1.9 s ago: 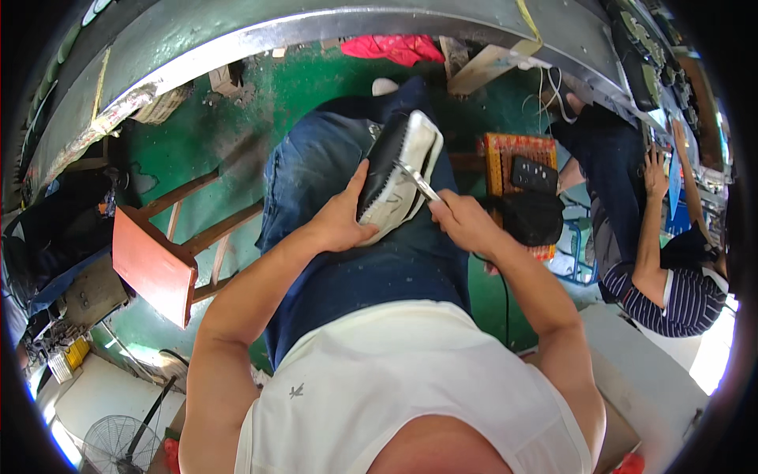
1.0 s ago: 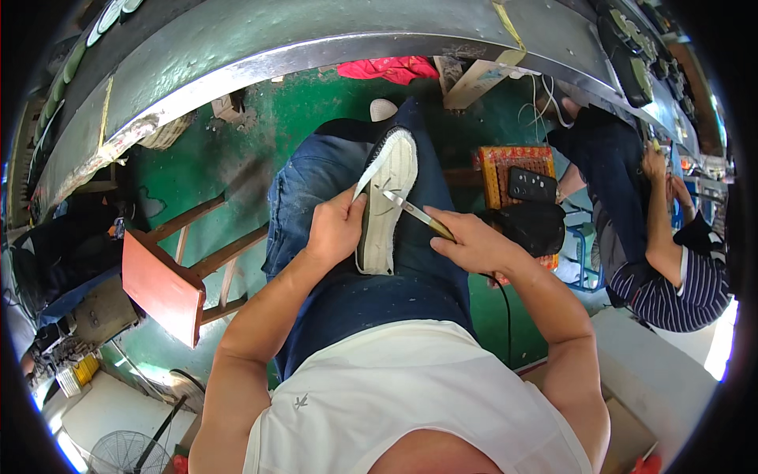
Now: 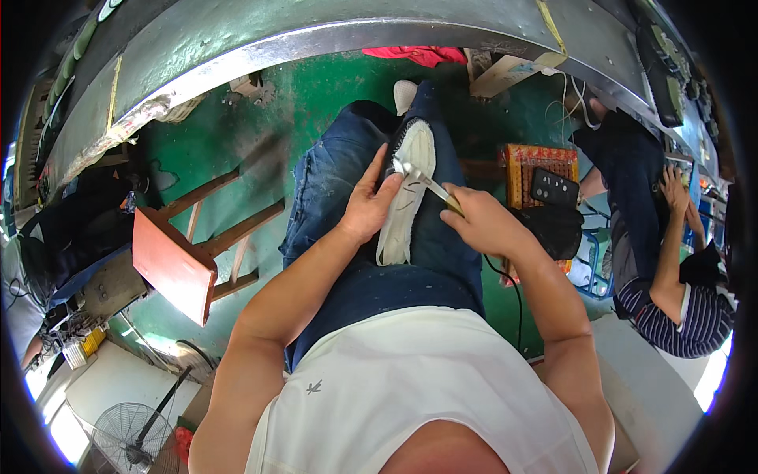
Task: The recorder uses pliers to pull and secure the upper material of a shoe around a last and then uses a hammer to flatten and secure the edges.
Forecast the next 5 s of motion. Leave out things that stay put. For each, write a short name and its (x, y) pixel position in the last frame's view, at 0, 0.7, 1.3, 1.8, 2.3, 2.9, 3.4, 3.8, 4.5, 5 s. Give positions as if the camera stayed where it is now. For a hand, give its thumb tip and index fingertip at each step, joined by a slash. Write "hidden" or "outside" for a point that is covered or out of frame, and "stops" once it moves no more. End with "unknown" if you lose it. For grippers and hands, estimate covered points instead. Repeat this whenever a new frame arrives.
metal lasting pliers with hammer head: (436, 190) (444, 206) (432, 154) (429, 176) (427, 231) (420, 212) (428, 238) (425, 248) (434, 219) (447, 212)
left hand: (401, 178)/(389, 148) (399, 181)/(408, 154) (398, 178)/(394, 149) (405, 183)/(396, 157) (410, 178)/(408, 165) (393, 181)/(395, 162) (409, 188)/(399, 157) (405, 190)/(391, 159) (406, 219)/(375, 175) (402, 216)/(373, 173)
right hand: (444, 211)/(448, 202) (446, 221)/(434, 230) (437, 168)/(445, 190) (435, 201)/(447, 200) (439, 249)/(436, 223) (432, 225)/(435, 215) (446, 248)/(450, 237) (441, 261)/(447, 250) (432, 229)/(445, 228) (443, 228)/(446, 234)

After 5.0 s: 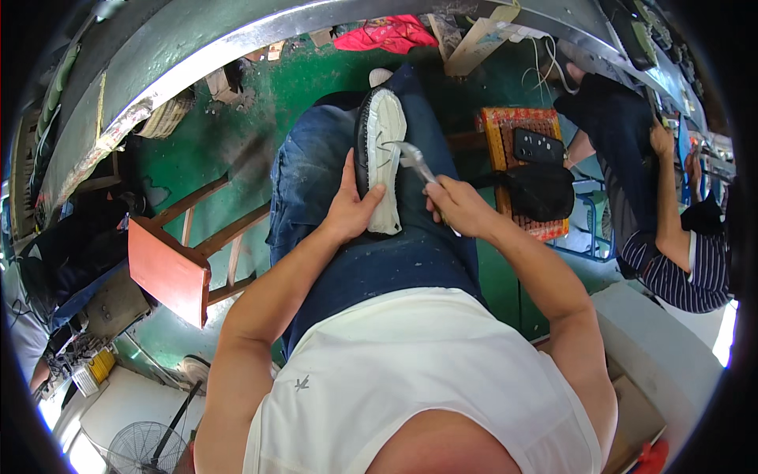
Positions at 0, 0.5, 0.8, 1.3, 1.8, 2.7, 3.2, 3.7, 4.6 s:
black shoe on green last with bead loop: (380, 160) (320, 51) (325, 48) (325, 43) (334, 50) (339, 49) (315, 29) (330, 4) (328, 17)
metal lasting pliers with hammer head: (426, 175) (428, 216) (432, 209) stops
left hand: (382, 187)/(349, 149) (268, 55)/(351, 46) (274, 55)/(353, 46) (274, 51)/(355, 37) (288, 60)/(359, 51) (289, 52)/(356, 49) (272, 25)/(339, 4) outside outside
right hand: (425, 192)/(430, 201) (431, 230)/(442, 216) (425, 187)/(428, 164) (363, 150)/(341, 126) (383, 70)/(385, 42) outside (360, 104)/(351, 73) (364, 35)/outside (341, 118)/outside

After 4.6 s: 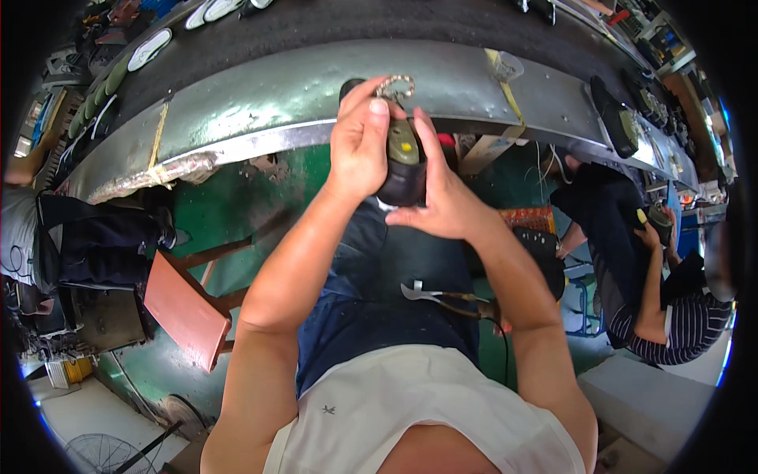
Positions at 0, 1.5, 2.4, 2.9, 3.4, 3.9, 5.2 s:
black shoe on green last with bead loop: (391, 145) (396, 189) (537, 28) (550, 42) (552, 41) (553, 40) (569, 51)
metal lasting pliers with hammer head: (439, 299) (439, 299) (439, 299) (439, 299) (439, 299) hidden (455, 298)
black shoe with white underside: outside outside outside outside outside outside (400, 262)
left hand: (380, 105)/(397, 116) (297, 139)/(352, 121) (350, 70)/(350, 68) (424, 24)/(424, 19) (482, 13)/(481, 0) outside (431, 252)/(424, 214)
right hand: (388, 222)/(418, 117) (458, 206)/(418, 208) (545, 25)/(538, 35) (536, 51)/(552, 55) (538, 50)/(557, 53) (538, 47)/(561, 51) (485, 315)/(472, 293)

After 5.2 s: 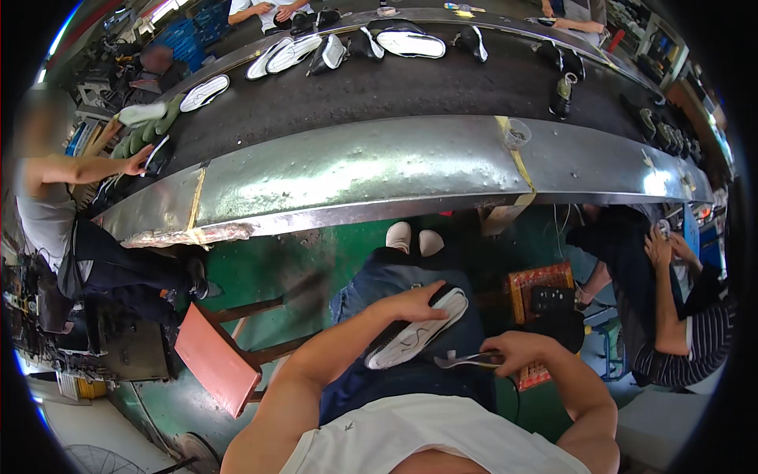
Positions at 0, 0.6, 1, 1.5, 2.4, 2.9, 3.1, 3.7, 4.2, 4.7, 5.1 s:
metal lasting pliers with hammer head: (473, 359) (473, 280) (482, 286) (459, 271) (466, 274) (461, 285) (503, 288) (436, 320) (431, 303) (432, 306) (414, 296)
black shoe with white underside: (417, 328) (432, 266) (432, 266) (432, 266) (432, 266) (406, 330) (418, 326) (398, 329) stops
black shoe with white underside: (368, 44) (368, 44) (371, 45) (217, 175) (212, 166) stops
black shoe with white underside: (328, 53) (328, 53) (328, 53) (328, 53) (294, 94) (257, 162) stops
left hand: (445, 318)/(440, 282) (389, 68)/(380, 76) (360, 53)/(359, 62) (192, 213)/(194, 210) (260, 102)/(265, 107) (437, 320)/(430, 287) (459, 309)/(451, 283) (390, 301)/(389, 269) (391, 290)/(391, 267) (391, 279)/(393, 265) (389, 297)/(389, 270)
right hand: (497, 375)/(485, 355) (472, 276)/(472, 254) (473, 268)/(476, 249) (461, 261)/(464, 245) (459, 262)/(460, 246) (452, 302)/(455, 288) (486, 307)/(484, 297) (430, 354)/(424, 345) (424, 325)/(426, 329) (436, 325)/(444, 321) (413, 322)/(429, 314)

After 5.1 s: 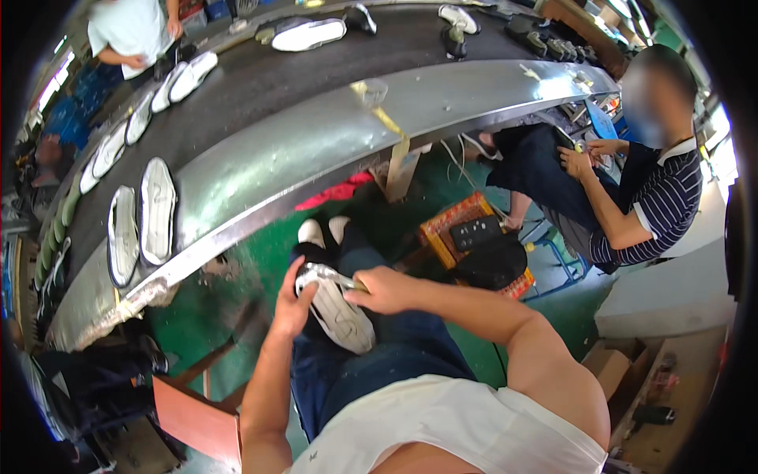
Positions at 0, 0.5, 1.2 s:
metal lasting pliers with hammer head: (343, 281) (374, 252) (392, 308)
black shoe with white underside: (336, 310) (356, 296) (368, 295)
left hand: (316, 289)/(307, 265) (339, 309)/(337, 282) (366, 333)/(342, 297)
right hand: (346, 302)/(360, 290) (367, 278)/(377, 268) (407, 318)/(401, 304)

